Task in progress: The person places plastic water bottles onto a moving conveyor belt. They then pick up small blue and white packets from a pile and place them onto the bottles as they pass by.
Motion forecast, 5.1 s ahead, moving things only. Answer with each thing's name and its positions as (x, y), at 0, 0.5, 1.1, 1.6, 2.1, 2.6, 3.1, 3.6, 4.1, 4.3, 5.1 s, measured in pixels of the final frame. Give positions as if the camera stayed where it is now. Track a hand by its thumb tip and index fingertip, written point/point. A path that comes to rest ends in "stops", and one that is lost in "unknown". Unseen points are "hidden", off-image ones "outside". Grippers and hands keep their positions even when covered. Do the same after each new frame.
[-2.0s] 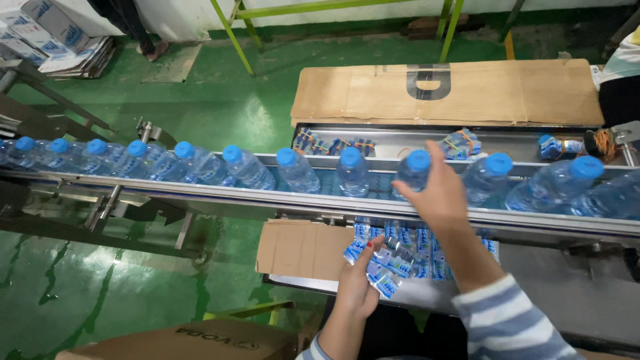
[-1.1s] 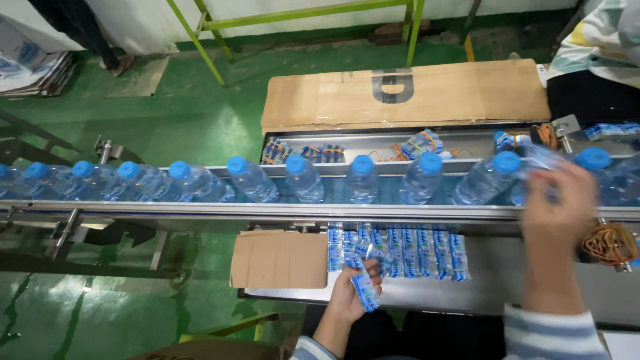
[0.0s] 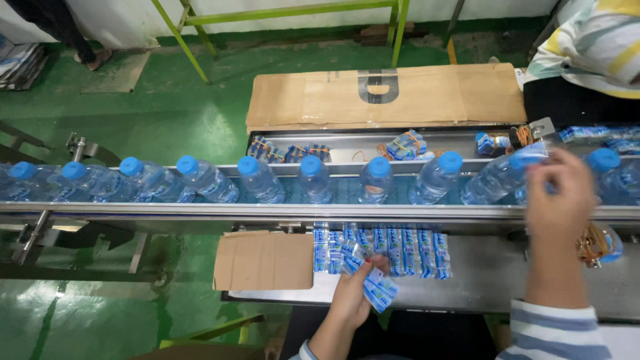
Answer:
bunch of blue and white label sleeves: (372, 282) (366, 296) (366, 299) (367, 296) (363, 280) (365, 290) stops
blue and white label sleeve: (532, 157) (452, 186) hidden hidden hidden hidden hidden hidden hidden hidden hidden
blue and white label sleeve: hidden hidden hidden hidden hidden (372, 291) (426, 223) (376, 184) hidden hidden hidden
blue and white label sleeve: hidden hidden hidden hidden hidden hidden hidden hidden (370, 290) (404, 259) hidden
left hand: (369, 261)/(379, 257) (373, 275)/(381, 281) (372, 281)/(373, 285) (370, 277)/(378, 283) (378, 287)/(379, 278) (370, 277)/(371, 275) (365, 278)/(377, 280) (363, 272)/(373, 273) (366, 273)/(367, 270) (360, 270)/(366, 272) (366, 273)/(375, 273)
right hand: (540, 171)/(540, 178) (443, 201)/(496, 165) (380, 299)/(384, 292) (355, 192)/(378, 150) (365, 293)/(378, 282) (382, 293)/(377, 294) (446, 228)/(439, 231) (371, 202)/(403, 163) (373, 288)/(373, 286) (417, 260)/(403, 252) (367, 262)/(382, 245)

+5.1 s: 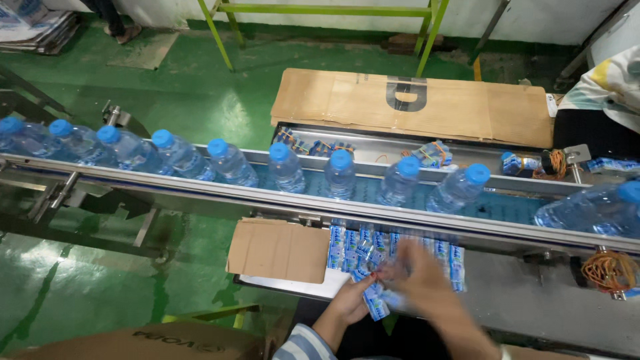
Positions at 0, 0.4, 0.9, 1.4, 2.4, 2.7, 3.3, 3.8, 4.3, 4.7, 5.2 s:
bunch of blue and white label sleeves: (373, 295) (368, 290) (373, 297) (373, 295) (370, 285) (370, 281) (381, 276) (375, 275) (351, 266) (361, 271) (350, 261)
blue and white label sleeve: hidden (375, 293) (563, 172) (459, 190) (382, 185) hidden hidden hidden hidden hidden hidden
blue and white label sleeve: hidden hidden hidden hidden (377, 285) (378, 282) (438, 173) (382, 184) (340, 181) hidden hidden
blue and white label sleeve: hidden hidden hidden hidden hidden hidden hidden hidden hidden (382, 249) (385, 185)
left hand: (375, 274)/(384, 276) (375, 278)/(374, 274) (372, 272)/(386, 276) (372, 271)/(385, 272) (376, 270)/(375, 266) (370, 262)/(369, 257) (372, 251)/(386, 246) (366, 248)/(380, 243) (353, 249)/(349, 243) (363, 248)/(365, 244) (348, 242)/(358, 236)
right hand: (383, 263)/(399, 248) (378, 294)/(382, 293) (562, 186)/(565, 197) (450, 193)/(486, 166) (371, 284)/(382, 269) (383, 282)/(384, 275) (431, 184)/(447, 193) (371, 182)/(394, 163) (341, 231)/(364, 196) (400, 251)/(394, 253) (371, 192)/(399, 163)

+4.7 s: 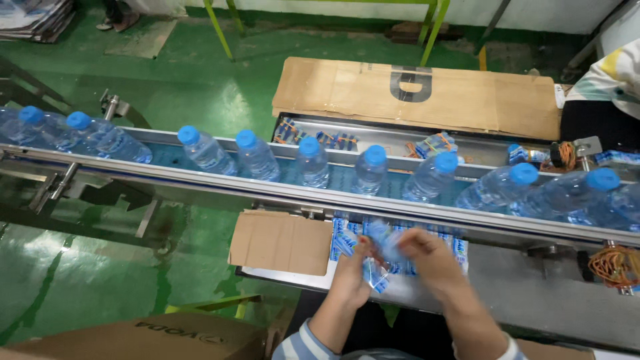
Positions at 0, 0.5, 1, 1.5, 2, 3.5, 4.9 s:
bunch of blue and white label sleeves: (364, 262) (353, 253) (360, 255) (374, 269) (365, 264) (361, 260) (358, 260)
blue and white label sleeve: (386, 241) (390, 177) (347, 177) hidden hidden hidden hidden
blue and white label sleeve: hidden hidden (377, 255) (486, 159) (387, 174) hidden hidden
left hand: (366, 240)/(369, 236) (352, 233)/(361, 227) (363, 239)/(357, 227) (368, 243)/(379, 238) (355, 237)/(375, 235) (352, 236)/(364, 231) (356, 240)/(361, 233)
right hand: (404, 243)/(398, 245) (376, 184)/(405, 154) (382, 246)/(380, 247) (503, 154)/(500, 170) (372, 181)/(403, 140) (366, 181)/(393, 142) (381, 233)/(396, 214)

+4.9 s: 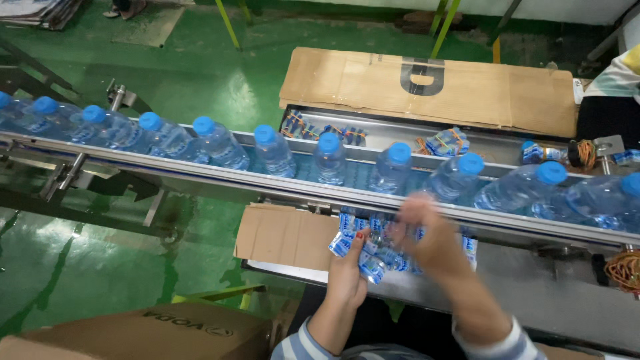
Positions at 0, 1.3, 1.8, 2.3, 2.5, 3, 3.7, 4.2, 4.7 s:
bunch of blue and white label sleeves: (362, 256) (369, 257) (395, 277) (400, 278) (402, 271) (413, 278) (414, 275) (405, 271) (415, 273)
blue and white label sleeve: hidden (384, 258) (507, 242) (493, 188) (477, 188) hidden hidden hidden hidden
blue and white label sleeve: hidden hidden hidden hidden hidden (480, 256) (499, 191) hidden hidden
blue and white label sleeve: hidden hidden hidden hidden hidden hidden hidden (430, 259) (546, 186)
left hand: (360, 237)/(365, 230) (378, 243)/(375, 234) (397, 245)/(398, 248) (397, 248)/(410, 248) (401, 245)/(415, 246) (411, 248)/(418, 250) (411, 245)/(424, 245) (411, 248)/(415, 247) (413, 246)/(423, 248)
right hand: (386, 231)/(402, 211) (387, 267)/(390, 254) (527, 238)/(519, 241) (476, 191)/(534, 156) (474, 232)/(502, 204) (501, 268)/(498, 256) (488, 185)/(554, 149) (453, 267)/(450, 262) (544, 190)/(580, 189)

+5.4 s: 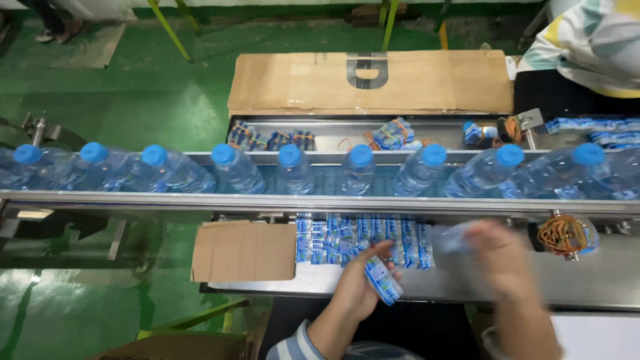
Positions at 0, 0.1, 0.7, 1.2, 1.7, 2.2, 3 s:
blue and white label sleeve: (452, 238) (544, 196) (488, 174) hidden hidden hidden hidden
blue and white label sleeve: hidden hidden hidden (466, 235) (515, 197) (428, 255) (410, 173)
left hand: (374, 246)/(389, 243) (373, 247)/(390, 243) (378, 247)/(391, 248) (377, 250)/(382, 258) (379, 249)/(391, 252) (396, 261)/(390, 262) (374, 254)/(364, 263)
right hand: (476, 238)/(471, 232) (556, 200)/(550, 202) (467, 181)/(534, 144) (491, 240)/(491, 237) (528, 207)/(527, 209) (447, 253)/(443, 250) (400, 169)/(440, 130)

